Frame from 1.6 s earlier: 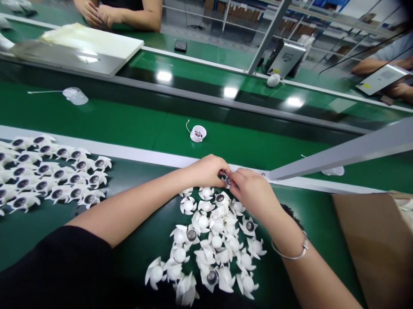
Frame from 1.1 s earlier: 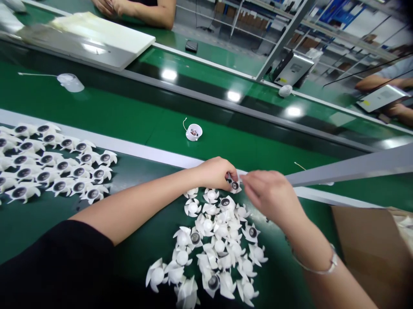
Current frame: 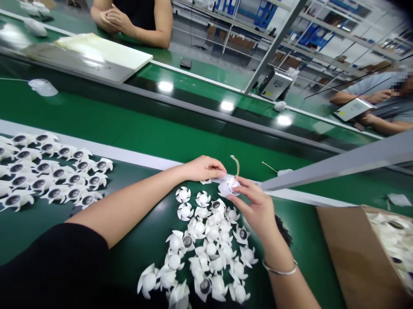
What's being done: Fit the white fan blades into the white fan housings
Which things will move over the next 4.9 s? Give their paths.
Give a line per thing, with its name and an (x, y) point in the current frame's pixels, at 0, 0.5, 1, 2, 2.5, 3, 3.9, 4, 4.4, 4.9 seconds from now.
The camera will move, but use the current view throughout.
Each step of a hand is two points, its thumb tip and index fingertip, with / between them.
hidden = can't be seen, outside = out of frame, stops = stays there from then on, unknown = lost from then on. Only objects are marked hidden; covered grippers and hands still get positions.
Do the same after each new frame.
white fan housing with wire: (228, 185) (232, 182) (236, 180) (233, 188) (144, 134) stops
white fan housing with wire: (285, 173) (285, 173) (285, 173) (285, 173) (285, 173) (285, 173) (285, 173) (285, 173) (285, 173) (202, 145)
white fan blade: hidden hidden hidden (199, 187) (204, 183) (220, 184) (218, 183) (219, 183) (222, 184) (222, 184)
left hand: (225, 176)/(226, 175) (226, 190)/(227, 179) (221, 194)/(227, 178) (228, 185)/(228, 177) (208, 189)/(206, 181) (226, 187)/(223, 182) (217, 190)/(221, 184) (217, 190)/(221, 183) stops
right hand: (229, 195)/(231, 190) (234, 194)/(235, 189) (239, 193)/(241, 188) (231, 195)/(230, 192) (252, 171)/(249, 166) (265, 215)/(261, 214) (224, 185)/(225, 186) (224, 186)/(224, 187) (229, 170)/(227, 168) (202, 154)/(206, 141)

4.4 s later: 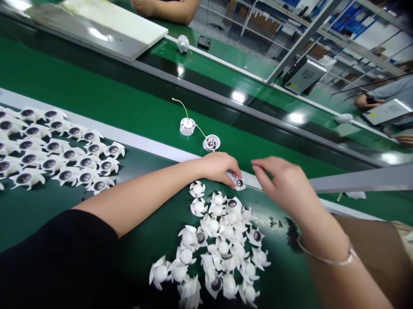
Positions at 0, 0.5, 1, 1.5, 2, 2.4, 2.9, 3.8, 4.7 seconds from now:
white fan housing with wire: (212, 142) (228, 138) (252, 183) (250, 186) (319, 174) stops
white fan housing with wire: (355, 195) (355, 195) (355, 195) (355, 195) (355, 195) (355, 195) (355, 195) (355, 195) (272, 164)
white fan blade: (197, 189) (197, 189) (197, 189) (197, 189) (199, 190) (230, 174) (237, 186) (240, 184) (241, 184)
left hand: (235, 189)/(240, 180) (234, 186)/(240, 180) (247, 172)/(241, 171) (244, 178)/(240, 176) (197, 200)/(203, 185) (233, 179)/(235, 178) (238, 194)/(242, 197) (240, 192)/(250, 184) (243, 192)/(253, 175)
right hand: (251, 168)/(248, 165) (223, 148)/(229, 134) (246, 190)/(248, 184) (241, 188)/(241, 183) (287, 188)/(293, 170) (285, 228)/(280, 227) (281, 225)/(278, 222) (247, 188)/(245, 189) (263, 166)/(267, 158)

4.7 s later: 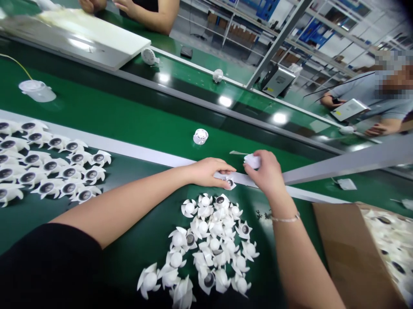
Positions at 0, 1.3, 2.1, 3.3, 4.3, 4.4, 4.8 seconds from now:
white fan housing with wire: (252, 160) (191, 138) stops
white fan blade: hidden (224, 204) (222, 189) (226, 185) stops
left hand: (229, 188)/(237, 173) (226, 202)/(238, 192) (225, 195)/(230, 186) (226, 190)/(231, 184) stops
right hand: (247, 164)/(250, 156) (254, 181)/(259, 166) (265, 215)/(263, 219) (266, 215)/(262, 215) (233, 187)/(230, 189) (229, 186)/(227, 188) (228, 185)/(227, 184)

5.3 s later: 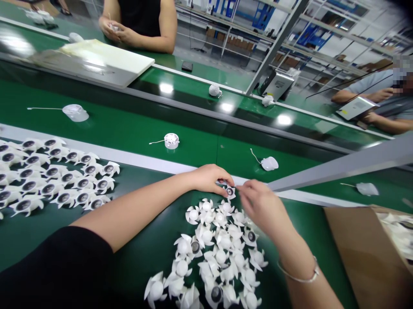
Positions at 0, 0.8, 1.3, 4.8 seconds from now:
white fan housing with wire: (269, 163) (244, 186) (236, 186) (174, 134)
left hand: (227, 198)/(233, 188) (232, 181)/(234, 176) (232, 184)/(234, 181) (225, 186)/(226, 176)
right hand: (243, 192)/(237, 188) (245, 195)/(246, 188) (234, 194)/(231, 189) unknown

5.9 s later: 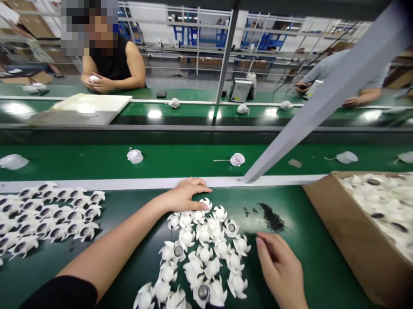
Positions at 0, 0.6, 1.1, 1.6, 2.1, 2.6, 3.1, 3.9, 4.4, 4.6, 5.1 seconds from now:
white fan housing with wire: (237, 160) (237, 160) (237, 160) (237, 160) (237, 160) (237, 160) (200, 178) (186, 190) (186, 196) (189, 198) (195, 193)
white fan blade: (205, 204) (199, 186) (199, 190) (196, 189) (196, 190) (198, 191) (197, 195) (201, 198) (201, 196) (202, 197) hidden
left hand: (207, 210)/(213, 194) (200, 191)/(204, 189) (201, 199)/(204, 186) (199, 197)/(202, 186) (200, 198)/(202, 185) (199, 200)/(203, 185) (195, 187)/(201, 180) (202, 189)/(206, 182) (203, 191)/(206, 185) (203, 190)/(205, 183) (200, 206)/(200, 195)
right hand: (260, 242)/(256, 237) (258, 215)/(254, 214) (227, 199)/(226, 203) (202, 189)/(204, 190) (201, 196)/(200, 192) (184, 167)/(182, 148) (209, 180)/(212, 171) (204, 198)/(203, 193) (205, 200)/(203, 195) (204, 199)/(203, 194) (214, 192)/(211, 180)

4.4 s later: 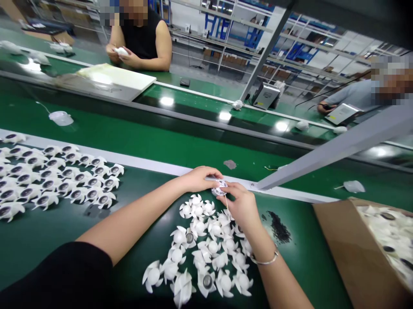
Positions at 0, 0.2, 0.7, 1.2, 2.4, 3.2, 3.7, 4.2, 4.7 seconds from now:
white fan housing with wire: (219, 187) (220, 188) (228, 182) (178, 142) stops
white fan housing with wire: (341, 184) (341, 184) (341, 184) (341, 184) (341, 184) (341, 184) (222, 157) (222, 187) (210, 190)
white fan blade: hidden hidden hidden (214, 200) (215, 188) (213, 185) (213, 188) stops
left hand: (220, 187)/(223, 181) (220, 185)/(222, 179) (218, 201)/(216, 189) (215, 207)/(218, 205) (216, 197)/(221, 187) (213, 195)/(220, 183) (214, 196)/(220, 184) (216, 178)/(216, 174) (218, 183)/(219, 180)
right hand: (220, 195)/(219, 190) (220, 195)/(220, 190) (231, 190)/(230, 178) (265, 216)/(261, 218) (243, 201)/(242, 205) (219, 195)/(216, 192) (223, 161)/(214, 154) (222, 193)/(221, 190) (219, 194)/(215, 189)

